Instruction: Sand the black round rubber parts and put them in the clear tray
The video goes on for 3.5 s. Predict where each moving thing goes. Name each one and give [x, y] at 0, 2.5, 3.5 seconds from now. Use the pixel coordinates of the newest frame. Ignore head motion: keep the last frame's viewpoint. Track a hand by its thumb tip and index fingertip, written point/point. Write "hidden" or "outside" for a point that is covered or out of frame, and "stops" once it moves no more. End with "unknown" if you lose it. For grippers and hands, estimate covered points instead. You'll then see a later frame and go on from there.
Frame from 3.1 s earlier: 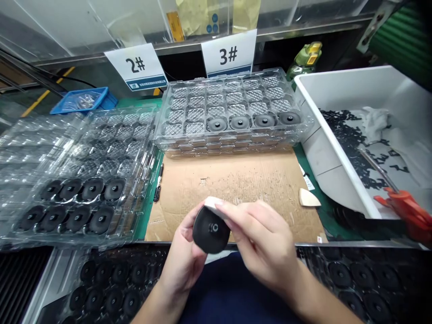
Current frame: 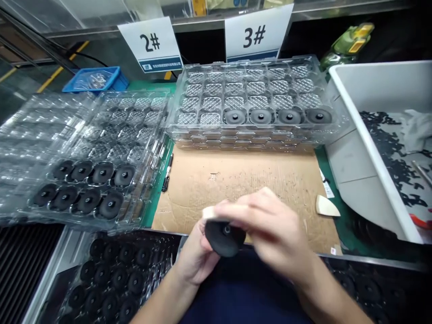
black round rubber part: [225, 235] [227, 240] [213, 227]
white sanding sponge: [212, 213] [227, 217] [202, 240]
left hand: [219, 237]/[228, 207] [220, 244]/[227, 210] [202, 247]/[213, 208]
right hand: [245, 223]/[220, 220] [252, 245]/[227, 222] [224, 258]/[204, 240]

